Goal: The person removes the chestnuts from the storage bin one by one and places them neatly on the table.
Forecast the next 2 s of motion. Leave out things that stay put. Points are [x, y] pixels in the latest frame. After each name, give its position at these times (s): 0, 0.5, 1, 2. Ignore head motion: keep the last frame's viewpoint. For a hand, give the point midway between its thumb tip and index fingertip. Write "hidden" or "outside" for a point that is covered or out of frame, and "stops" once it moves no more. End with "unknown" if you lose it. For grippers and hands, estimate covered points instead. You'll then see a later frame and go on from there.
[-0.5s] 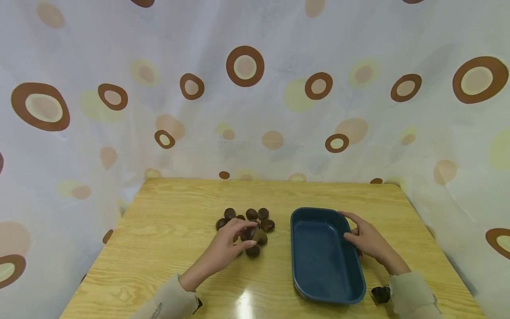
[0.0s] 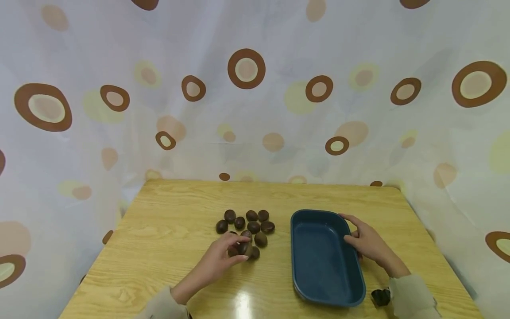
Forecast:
dark brown chestnut: [245, 249] [242, 264] stops
left hand: [255, 244] [253, 259] [253, 263] [252, 263]

